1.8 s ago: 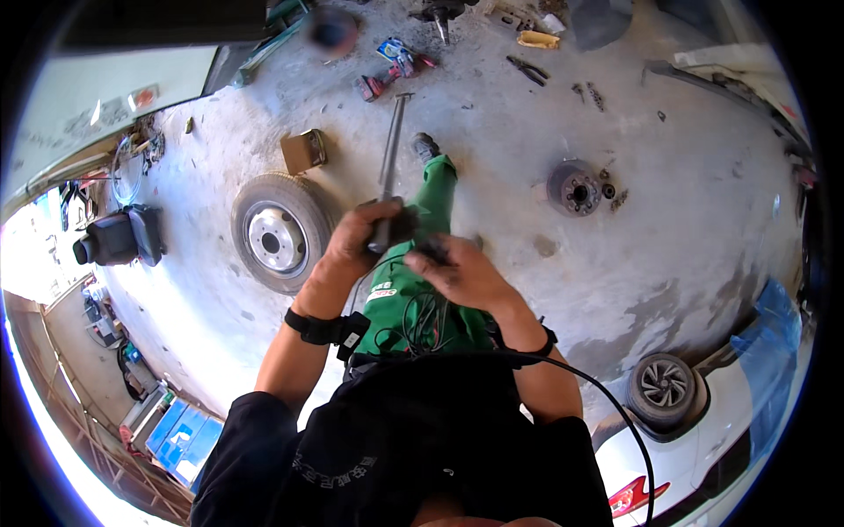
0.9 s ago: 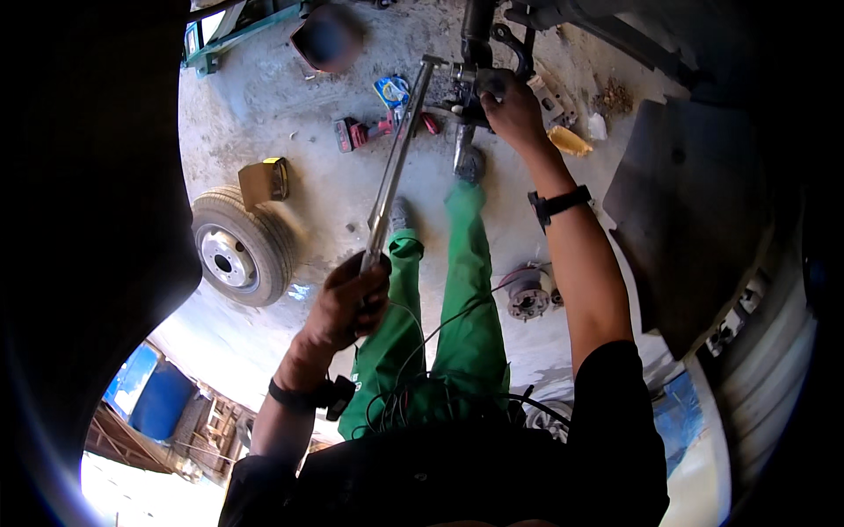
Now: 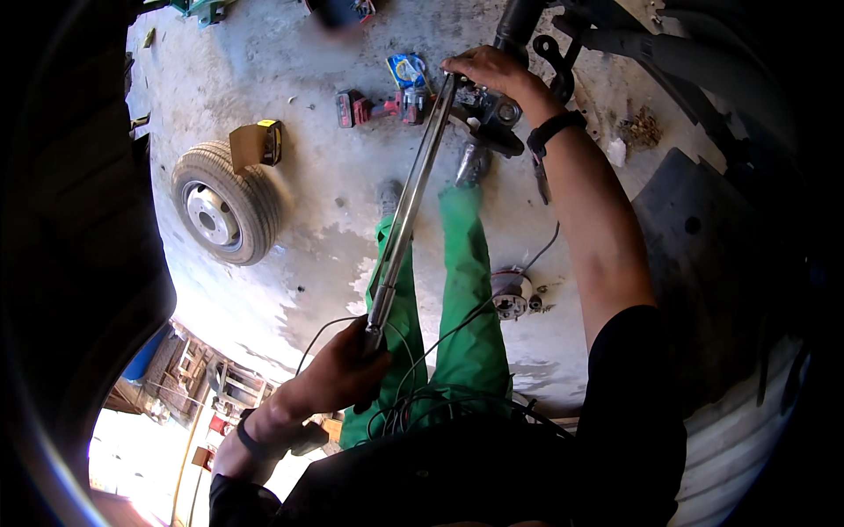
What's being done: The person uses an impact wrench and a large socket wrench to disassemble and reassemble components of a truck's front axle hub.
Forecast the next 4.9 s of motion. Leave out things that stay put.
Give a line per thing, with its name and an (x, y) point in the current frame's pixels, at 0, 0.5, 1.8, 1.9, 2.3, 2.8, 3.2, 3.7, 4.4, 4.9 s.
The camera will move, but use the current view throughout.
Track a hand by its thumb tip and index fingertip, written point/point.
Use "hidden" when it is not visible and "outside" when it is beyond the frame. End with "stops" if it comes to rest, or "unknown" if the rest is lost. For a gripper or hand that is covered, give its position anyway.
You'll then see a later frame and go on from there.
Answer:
long chrome L-shaped socket wrench: (410, 204) (420, 209) (416, 150) (414, 148) (424, 153) (415, 152) (417, 142) (405, 136) (386, 178) (415, 200)
left hand: (391, 362)/(389, 332) (418, 388)/(403, 373) (387, 235)/(380, 228) (388, 226)/(379, 222) (402, 232)/(397, 234) (395, 228)/(393, 230) (398, 219)/(396, 220) (390, 215)/(384, 225) (352, 319)/(340, 305) (394, 339)/(383, 325)
right hand: (438, 62)/(452, 71) (454, 63)/(452, 59) (450, 65)/(448, 63) (451, 65)/(448, 62) (447, 63)/(457, 71) (440, 66)/(443, 63) (436, 67)/(439, 69) (428, 63)/(431, 66) (442, 53)/(452, 62) (447, 63)/(463, 71)

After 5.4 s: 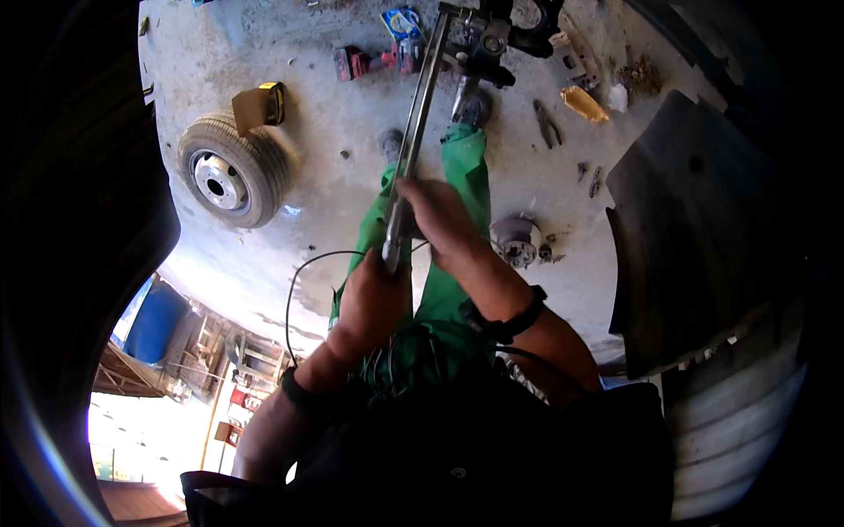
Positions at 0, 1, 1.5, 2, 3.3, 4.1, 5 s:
long chrome L-shaped socket wrench: (415, 132) (410, 132) (415, 140) (404, 127) (415, 132) (413, 114) (414, 117)
left hand: (404, 264)/(386, 260) (394, 245)/(389, 246) (404, 244)/(393, 238) (393, 238)/(386, 240) (391, 239)/(391, 246) (390, 226)/(388, 232) (396, 220)/(391, 225)
right hand: (399, 173)/(404, 179) (392, 170)/(395, 192) (393, 173)/(398, 193) (379, 158)/(379, 178) (393, 181)/(391, 188) (391, 167)/(388, 180) (389, 167)/(388, 182)

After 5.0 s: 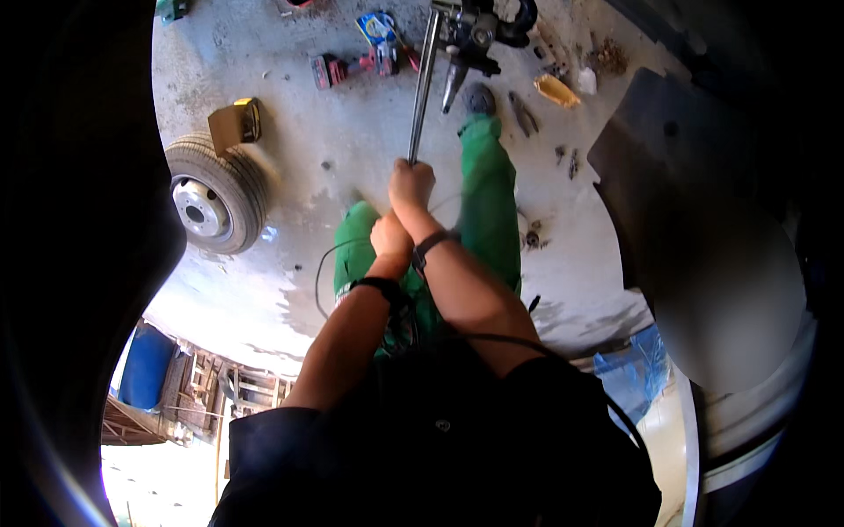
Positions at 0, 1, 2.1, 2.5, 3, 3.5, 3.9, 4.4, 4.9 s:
long chrome L-shaped socket wrench: (421, 112) (423, 98) (364, 113) (375, 126) (380, 132) (387, 129) (386, 130) (387, 125) (376, 127)
left hand: (410, 216)/(403, 222) (416, 211)/(409, 212) (403, 194)/(406, 201) (407, 184)/(408, 191) (408, 187)/(410, 192) (409, 188)/(412, 189) (407, 190)/(410, 190) (409, 186)/(412, 182) (407, 186)/(410, 182)
right hand: (402, 162)/(401, 177) (393, 151)/(398, 175) (366, 155)/(379, 169) (375, 162)/(386, 170) (379, 161)/(388, 169) (383, 158)/(392, 167) (383, 160)/(390, 168) (382, 155)/(389, 163) (377, 154)/(386, 161)

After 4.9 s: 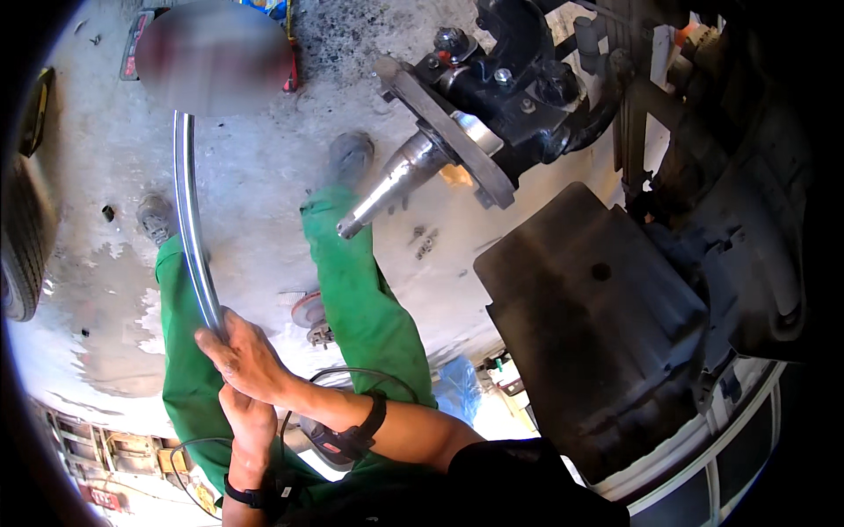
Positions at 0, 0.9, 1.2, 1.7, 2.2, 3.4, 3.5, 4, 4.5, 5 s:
long chrome L-shaped socket wrench: (190, 237) (277, 209) (290, 228) (312, 256) (360, 287) (331, 284) (324, 263) (335, 194) (308, 160) (323, 186)
left hand: (263, 379)/(262, 364) (306, 454)/(294, 446) (314, 466)/(307, 462) (332, 512)/(322, 511) (335, 482)/(308, 483) (271, 433)/(257, 428) (266, 425)/(251, 422) (265, 388)/(247, 379) (248, 342)/(237, 332) (273, 396)/(250, 374)
right hand: (201, 332)/(216, 334) (277, 454)/(278, 444) (297, 469)/(301, 455) (334, 525)/(332, 512) (325, 490)/(331, 500) (295, 435)/(282, 437) (289, 426)/(277, 434) (266, 364)/(256, 380) (236, 319)/(235, 341) (234, 363)/(251, 397)

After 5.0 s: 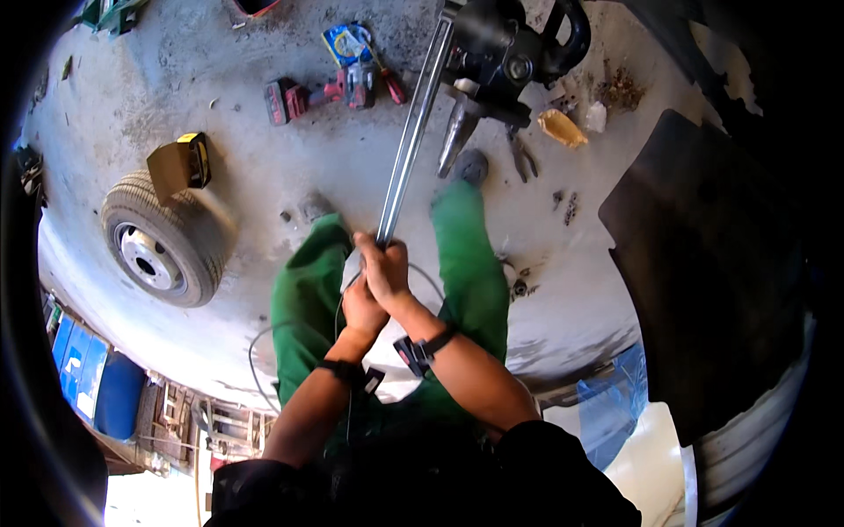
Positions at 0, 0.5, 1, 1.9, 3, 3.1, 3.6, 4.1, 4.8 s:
long chrome L-shaped socket wrench: (410, 142) (311, 134) (317, 151) (341, 142) (397, 190) (404, 195) (443, 244) (407, 171) (405, 137)
left hand: (393, 281)/(381, 268) (368, 292)/(366, 284) (380, 274)/(379, 268) (401, 259)/(386, 243) (402, 355)/(400, 344) (406, 363)/(403, 352) (423, 424)/(420, 420) (403, 314)/(387, 302) (387, 274)/(378, 279)
right hand: (360, 230)/(369, 259) (316, 250)/(331, 272) (325, 223)/(344, 245) (352, 209)/(366, 232) (368, 299)/(383, 323) (372, 306)/(385, 329) (392, 346)/(409, 371) (375, 264)/(382, 284) (375, 223)/(374, 245)

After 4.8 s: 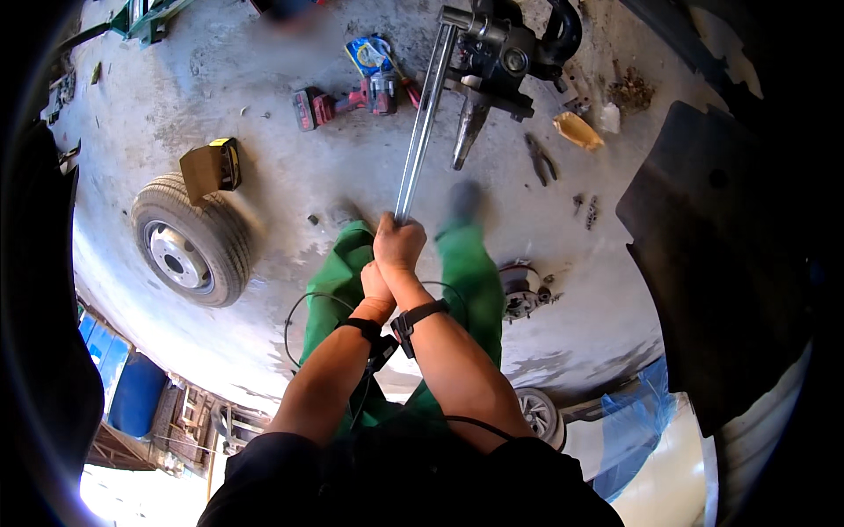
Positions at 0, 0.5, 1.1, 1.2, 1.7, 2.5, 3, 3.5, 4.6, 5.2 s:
long chrome L-shaped socket wrench: (419, 138) (420, 141) (411, 134) (415, 135) (416, 124) (421, 124) (364, 127) (362, 109) (352, 76) (339, 77)
left hand: (403, 268)/(395, 273) (402, 262)/(398, 259) (398, 244)/(394, 245) (399, 253)/(394, 254) (401, 224)/(399, 219) (400, 234)/(395, 230) (387, 250)/(384, 239) (381, 199)/(384, 198) (344, 132)/(339, 134) (331, 132)/(312, 119)
right hand: (391, 213)/(389, 234) (387, 212)/(387, 230) (381, 199)/(383, 215) (383, 207)/(385, 223) (382, 186)/(384, 204) (383, 191)/(386, 212) (354, 205)/(361, 215) (354, 162)/(364, 170) (396, 136)/(396, 135) (363, 154)/(365, 152)

